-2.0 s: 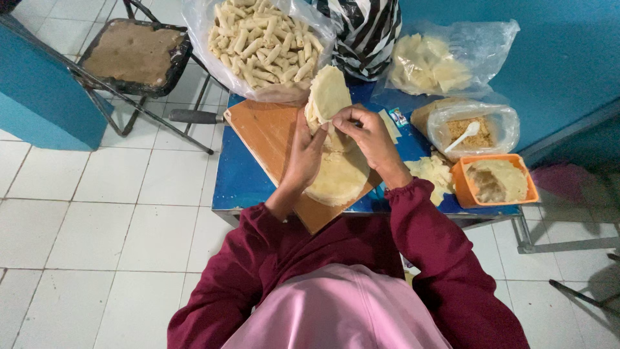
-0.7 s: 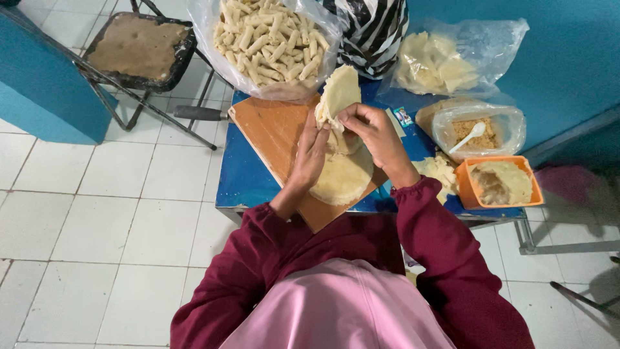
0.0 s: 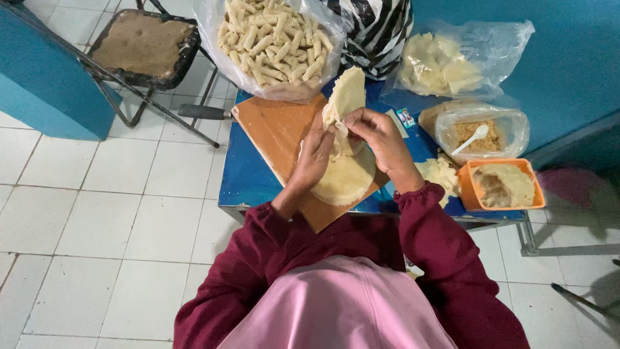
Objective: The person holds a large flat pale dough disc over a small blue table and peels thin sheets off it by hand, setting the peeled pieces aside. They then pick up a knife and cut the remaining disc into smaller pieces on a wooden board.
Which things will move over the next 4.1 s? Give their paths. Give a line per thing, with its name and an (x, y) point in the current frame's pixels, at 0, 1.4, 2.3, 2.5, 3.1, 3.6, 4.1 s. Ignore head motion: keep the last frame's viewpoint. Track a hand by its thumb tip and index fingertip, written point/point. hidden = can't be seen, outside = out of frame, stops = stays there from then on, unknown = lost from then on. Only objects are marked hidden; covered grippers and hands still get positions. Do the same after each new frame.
stack of round pale dough sheets: (345, 99) (343, 115) (255, 95) (260, 95) (325, 98) (337, 98) (331, 98)
thin pale dough sheet: hidden (367, 123) (395, 115) (338, 154) (339, 176) stops
left hand: (335, 127)/(339, 108) (316, 102)/(324, 92) (214, 98)/(218, 78) (216, 105)/(225, 82) (290, 113)/(300, 100) (321, 129)/(322, 109) (319, 112)/(313, 96)
right hand: (350, 121)/(346, 125) (391, 113)/(377, 104) (413, 114)/(398, 119) (342, 184)/(332, 169) (354, 160)/(353, 142) (340, 120)/(346, 118) (332, 115)/(340, 99)

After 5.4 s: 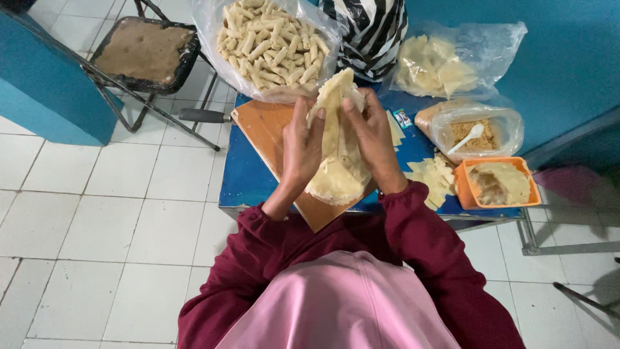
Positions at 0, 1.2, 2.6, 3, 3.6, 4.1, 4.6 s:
stack of round pale dough sheets: (332, 111) (319, 115) (257, 112) (278, 112) (287, 110) (305, 109) (338, 105)
thin pale dough sheet: (352, 118) (354, 132) (336, 161) (332, 165) (333, 171) (332, 176) (342, 182)
left hand: (322, 109)/(318, 100) (302, 114)/(294, 97) (214, 123)/(234, 101) (237, 125)/(259, 104) (236, 125)/(265, 101) (257, 121)/(287, 99) (305, 120)/(329, 104)
right hand: (351, 103)/(348, 99) (363, 132)/(362, 122) (344, 194)/(330, 174) (353, 160)/(345, 150) (338, 148)/(338, 142) (346, 160)/(340, 153) (334, 149)/(339, 133)

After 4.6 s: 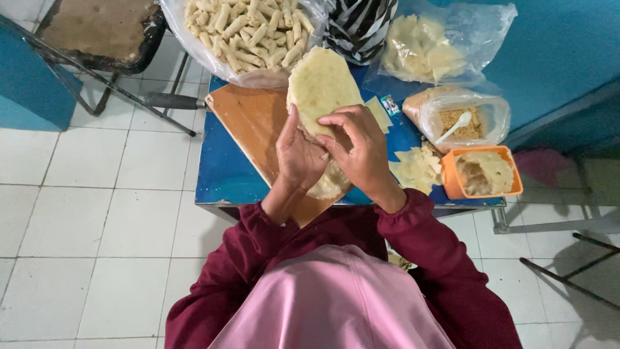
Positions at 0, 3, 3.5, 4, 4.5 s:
stack of round pale dough sheets: (324, 91) (321, 112) (319, 103) (317, 100) (318, 96)
left hand: (289, 107)/(314, 89) (283, 119)/(308, 99) (285, 118)/(317, 100) (297, 123)/(313, 100) (311, 130)/(301, 92)
right hand: (320, 139)/(326, 122) (545, 303)/(572, 308) (339, 148)/(337, 135) (323, 125)/(322, 125) (325, 123)/(324, 126)

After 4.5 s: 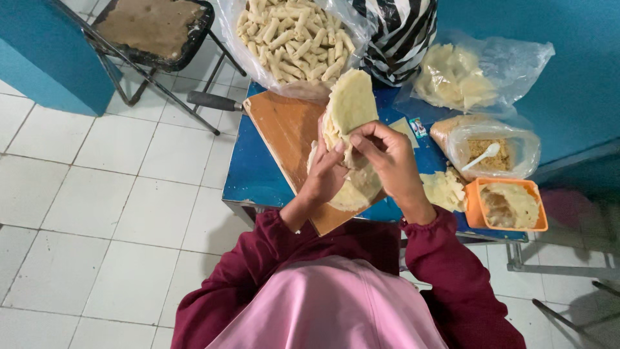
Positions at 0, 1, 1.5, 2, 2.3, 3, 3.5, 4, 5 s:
stack of round pale dough sheets: (350, 111) (356, 113) (351, 115) (356, 113) (356, 117) (352, 117) (344, 119) (326, 120) (322, 98)
thin pale dough sheet: hidden hidden (362, 117) (374, 111) (380, 121) (383, 130) (378, 129) (386, 144) (354, 167)
left hand: (339, 143)/(334, 106) (343, 150)/(340, 112) (335, 127)/(340, 110) (353, 131)/(350, 115) (348, 119)/(349, 116) (341, 116)/(341, 98) (324, 106)/(332, 95) (296, 109)/(309, 95) (283, 110)/(307, 92)
right hand: (354, 138)/(351, 140) (357, 134)/(355, 139) (382, 113)/(372, 118) (362, 109)/(370, 108) (371, 107)/(381, 114) (386, 116)/(381, 107) (396, 126)/(383, 117) (416, 162)/(403, 149) (337, 203)/(331, 176)

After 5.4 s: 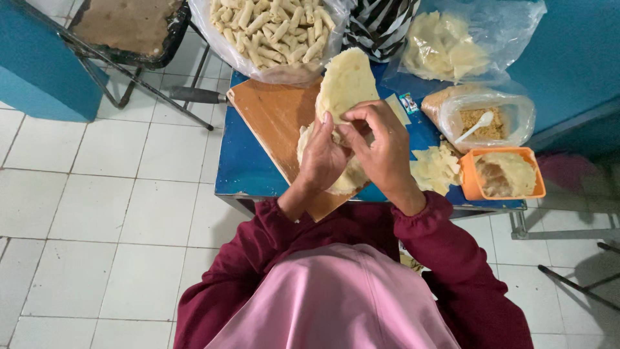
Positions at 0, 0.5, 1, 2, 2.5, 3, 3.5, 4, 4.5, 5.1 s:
stack of round pale dough sheets: (346, 89) (347, 101) (349, 102) (262, 83) (248, 83) (268, 84) (318, 80) (348, 90) (351, 94) (350, 105)
thin pale dough sheet: hidden (368, 114) (387, 121) (431, 112) (337, 149) (337, 152) (347, 166) stops
thin pale dough sheet: hidden hidden hidden hidden hidden hidden hidden hidden (364, 111) (381, 114)
left hand: (324, 117)/(341, 98) (334, 111)/(337, 90) (328, 99)/(335, 79) (217, 86)/(240, 60) (205, 95)/(222, 71) (228, 95)/(245, 73) (275, 92)/(304, 72) (326, 103)/(335, 78) (349, 121)/(340, 85) (338, 122)/(345, 93)
right hand: (341, 124)/(350, 115) (389, 101)/(375, 96) (395, 100)/(390, 85) (467, 101)/(455, 87) (337, 180)/(324, 161) (313, 182)/(299, 145) (369, 113)/(371, 107) (358, 116)/(359, 111) (376, 108)/(371, 111) (385, 88)/(379, 94)

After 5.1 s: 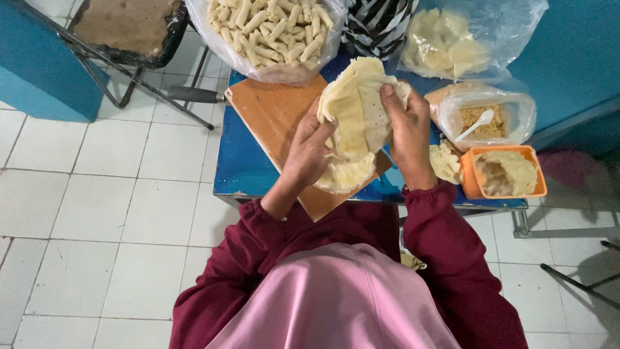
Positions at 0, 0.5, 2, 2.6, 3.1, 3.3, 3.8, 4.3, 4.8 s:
stack of round pale dough sheets: (349, 104) (352, 94) (256, 77) (331, 88) (345, 97) (348, 94) (345, 102) (350, 98) (349, 98)
thin pale dough sheet: (380, 112) (375, 109) (337, 148) (345, 170) stops
left hand: (336, 121)/(344, 92) (352, 122)/(345, 100) (196, 93)/(229, 66) (288, 101)/(319, 79) (321, 123)/(331, 88) (348, 127)/(336, 91) (325, 114)/(331, 95) (318, 98)/(336, 85) (324, 92)/(341, 78)
right hand: (384, 87)/(378, 93) (361, 96)/(376, 91) (336, 173)/(324, 155) (344, 140)/(346, 120) (345, 121)/(348, 123) (349, 124)/(351, 125) (382, 106)/(380, 101) (362, 138)/(362, 126) (353, 135)/(358, 127)

